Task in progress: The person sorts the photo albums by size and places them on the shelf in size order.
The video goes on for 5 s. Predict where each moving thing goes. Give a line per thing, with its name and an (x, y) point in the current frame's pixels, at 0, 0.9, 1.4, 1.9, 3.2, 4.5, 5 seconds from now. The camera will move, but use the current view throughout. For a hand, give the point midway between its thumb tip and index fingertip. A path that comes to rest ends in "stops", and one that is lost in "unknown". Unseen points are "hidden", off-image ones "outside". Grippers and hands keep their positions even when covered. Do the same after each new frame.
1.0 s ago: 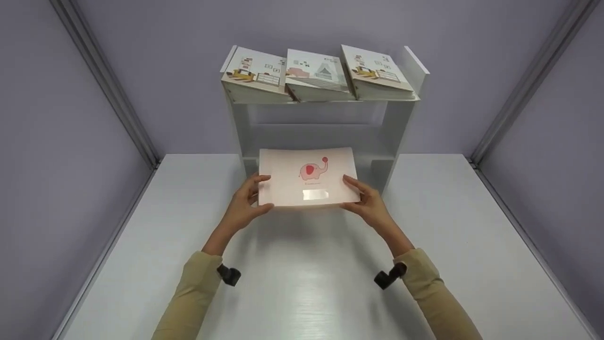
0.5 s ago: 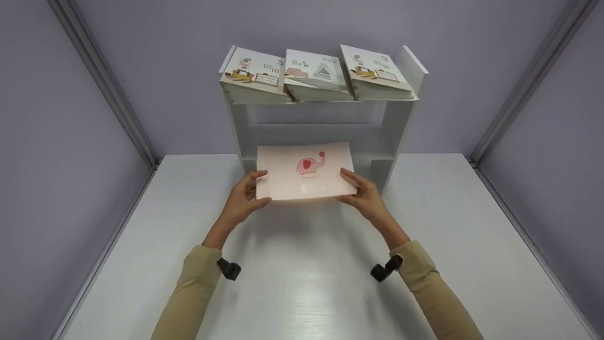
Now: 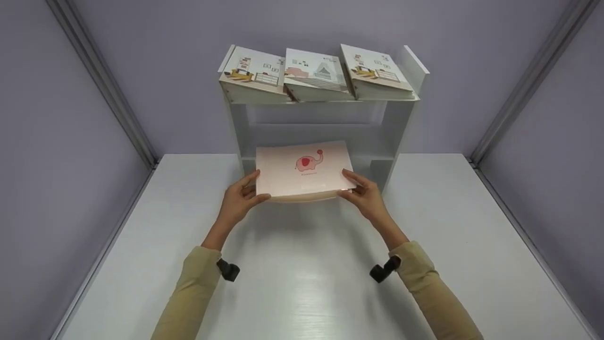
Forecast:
pink elephant photo album: (305, 170) (301, 167) (299, 163) (298, 160) (296, 153) (294, 146) (294, 145)
left hand: (266, 181) (264, 180) (261, 174) (261, 172) (260, 164) (258, 157) (258, 156)
right hand: (341, 181) (338, 179) (337, 177) (335, 175) (333, 165) (329, 159) (330, 158)

